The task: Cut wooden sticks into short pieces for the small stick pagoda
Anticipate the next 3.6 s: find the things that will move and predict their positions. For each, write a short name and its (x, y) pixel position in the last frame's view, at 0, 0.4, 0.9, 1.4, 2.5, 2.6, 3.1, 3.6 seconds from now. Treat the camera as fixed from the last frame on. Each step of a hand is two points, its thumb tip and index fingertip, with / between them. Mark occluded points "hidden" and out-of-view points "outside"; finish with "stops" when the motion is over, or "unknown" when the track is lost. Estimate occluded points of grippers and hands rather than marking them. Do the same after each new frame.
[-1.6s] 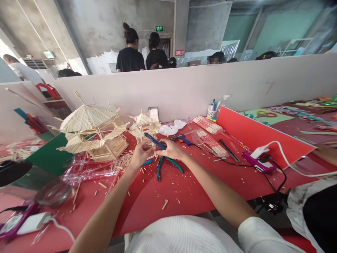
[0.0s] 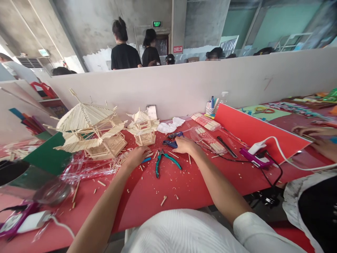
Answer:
blue-handled cutting pliers: (171, 144) (172, 144) (177, 153) stops
short wooden stick piece: hidden hidden hidden (163, 144) (156, 151) stops
left hand: (148, 153)/(151, 153) (147, 152)/(150, 151) (144, 150)/(147, 148) (152, 146)/(151, 144) (157, 147)/(154, 143) stops
right hand: (173, 151)/(176, 142) (172, 152)/(175, 143) (172, 154)/(172, 153) (164, 147)/(165, 149) (154, 151)/(155, 150) (154, 151)/(154, 150) (153, 151)/(155, 150) (154, 152)/(156, 148)

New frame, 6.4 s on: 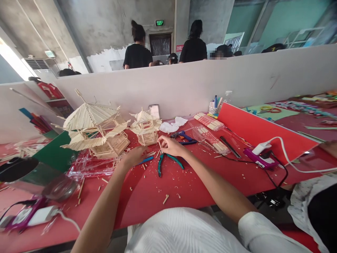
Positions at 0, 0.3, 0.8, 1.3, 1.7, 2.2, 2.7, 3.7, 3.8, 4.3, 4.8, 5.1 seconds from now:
right hand: (162, 150)/(158, 144) (163, 150)/(159, 144) (162, 149)/(159, 144) (162, 149)/(158, 143) (161, 148)/(158, 142) (160, 146)/(160, 143) (167, 138)/(167, 137) unknown

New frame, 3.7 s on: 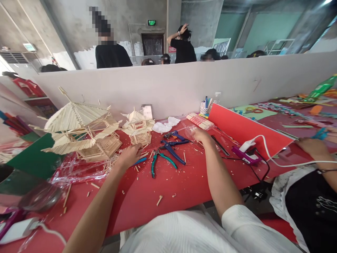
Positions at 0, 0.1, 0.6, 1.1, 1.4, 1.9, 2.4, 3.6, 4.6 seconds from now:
clear red-printed chopstick wrapper: hidden hidden hidden hidden hidden (176, 126) (158, 135) (146, 139) (151, 142)
long wooden chopstick: hidden hidden hidden hidden (193, 132) (175, 126) (158, 134) (146, 138) (151, 142)
long wooden chopstick: hidden hidden hidden hidden (193, 133) (176, 127) (159, 136) (146, 140) (151, 143)
left hand: (140, 150)/(141, 151) (140, 150)/(142, 151) (140, 150)/(141, 151) (139, 152)/(141, 152) (140, 152)/(142, 151) (145, 147)/(144, 148) (149, 147)/(147, 148) (138, 138)/(136, 140) (141, 140)/(135, 142)

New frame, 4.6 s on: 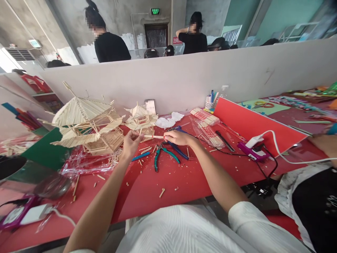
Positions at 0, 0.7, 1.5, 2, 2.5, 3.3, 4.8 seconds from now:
clear red-printed chopstick wrapper: (154, 137) (161, 135) (151, 140) (152, 139) (151, 140) (136, 130) hidden
long wooden chopstick: (154, 136) (155, 134) (155, 141) (157, 129) (157, 130) (159, 129) (159, 134)
long wooden chopstick: (154, 138) (155, 136) (155, 142) (157, 130) (156, 131) (158, 130) (159, 135)
left hand: (144, 135)/(138, 136) (136, 132)/(130, 134) (152, 138)/(146, 140) (156, 143)/(154, 142) (152, 137)/(153, 140) (158, 144)/(157, 143) unknown
right hand: (165, 138)/(168, 142) (187, 138)/(192, 143) (155, 148)/(157, 154) (154, 135)/(155, 141) (153, 140)/(157, 144) (157, 134)/(161, 141) (159, 142)/(164, 145)

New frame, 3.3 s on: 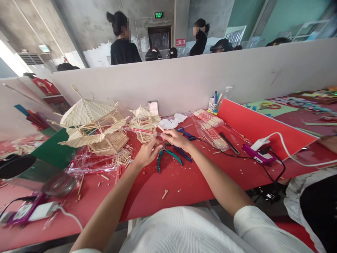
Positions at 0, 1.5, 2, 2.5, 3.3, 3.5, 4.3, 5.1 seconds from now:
long wooden chopstick: (162, 130) (163, 135) (162, 135) (162, 134) (156, 138) stops
long wooden chopstick: (162, 131) (163, 136) (162, 136) (162, 136) (157, 138) stops
right hand: (160, 136)/(165, 142) (162, 144)/(168, 146) (162, 144)/(167, 147) (162, 142)/(165, 147) (156, 146)/(161, 151) (159, 143)/(156, 145) (156, 146)/(157, 150) (163, 142)/(155, 144)

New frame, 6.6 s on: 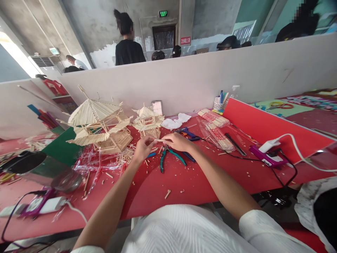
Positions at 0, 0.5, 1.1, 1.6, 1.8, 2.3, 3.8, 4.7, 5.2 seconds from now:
long wooden chopstick: (160, 141) (161, 142) (159, 144) (160, 143) (161, 138) (162, 130) (161, 125) (159, 126) (151, 122)
long wooden chopstick: (161, 141) (162, 142) hidden hidden hidden (182, 132) (172, 142) (173, 142) hidden
left hand: (158, 141)/(155, 142) (155, 145)/(157, 144) (157, 147)/(159, 143) (154, 146)/(157, 144) (151, 144)/(153, 143) (152, 142)/(152, 144) (163, 144)/(161, 144) (162, 144)/(159, 144) (156, 140)/(154, 140)
right hand: (163, 142)/(162, 145) (165, 142)/(163, 144) (165, 143)/(163, 145) (165, 141)/(164, 144) (171, 129)/(168, 132) (174, 123)/(173, 122) (158, 139)/(160, 136) (163, 130)/(162, 134) unknown

